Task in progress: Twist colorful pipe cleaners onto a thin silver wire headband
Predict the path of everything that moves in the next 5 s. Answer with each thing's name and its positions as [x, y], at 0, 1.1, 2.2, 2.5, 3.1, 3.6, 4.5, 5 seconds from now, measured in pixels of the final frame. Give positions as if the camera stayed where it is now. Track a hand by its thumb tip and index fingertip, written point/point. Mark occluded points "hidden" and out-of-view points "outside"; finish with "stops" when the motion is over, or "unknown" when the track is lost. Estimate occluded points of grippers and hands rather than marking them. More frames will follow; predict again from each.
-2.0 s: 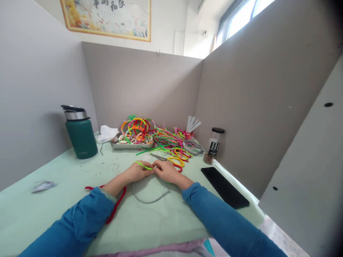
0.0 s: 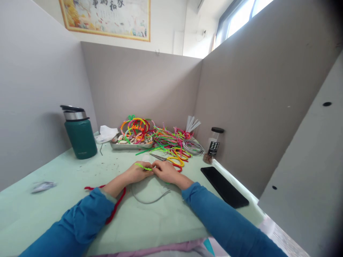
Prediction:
lime green pipe cleaner: [144, 167] [144, 167] [144, 168] [144, 167] [145, 166] [144, 165] [145, 160] [145, 160]

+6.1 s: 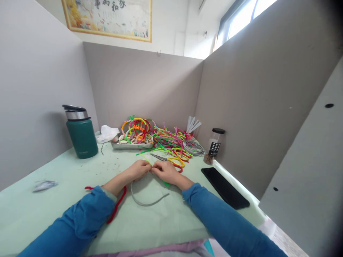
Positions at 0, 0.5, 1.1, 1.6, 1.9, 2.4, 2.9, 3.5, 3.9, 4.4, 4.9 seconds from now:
lime green pipe cleaner: [147, 161] [148, 161] [146, 154] [146, 154] [149, 165] hidden hidden hidden hidden hidden hidden
left hand: [150, 168]/[150, 172] [152, 165]/[149, 170] [152, 165]/[152, 166] [151, 165]/[153, 166] [152, 165]/[154, 165] [152, 167]/[155, 166] [152, 167]/[156, 166] [153, 165]/[155, 165] [153, 166]/[155, 166] [153, 167]/[155, 168] [152, 167]/[154, 169]

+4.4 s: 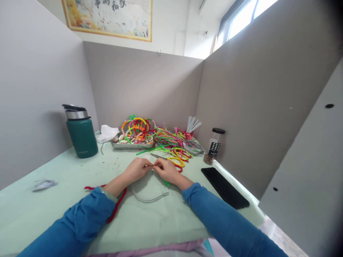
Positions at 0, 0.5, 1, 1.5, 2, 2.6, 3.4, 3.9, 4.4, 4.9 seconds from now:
lime green pipe cleaner: hidden hidden hidden hidden hidden [146, 173] [147, 176] [146, 180] [149, 173] [147, 164]
left hand: [153, 167]/[155, 168] [152, 167]/[154, 169] [152, 168]/[154, 170] [152, 168]/[154, 170] [153, 167]/[153, 168] [154, 167]/[152, 170] [154, 171]/[152, 174] [150, 171]/[150, 171] [153, 169]/[150, 173] [154, 169]/[149, 175]

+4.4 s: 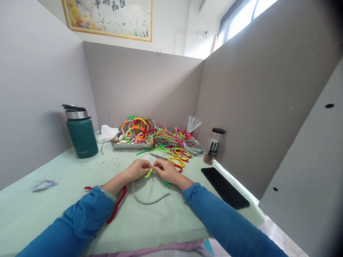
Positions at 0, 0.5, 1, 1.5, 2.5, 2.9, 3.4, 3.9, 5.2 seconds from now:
lime green pipe cleaner: [149, 173] [147, 164] [147, 161] stops

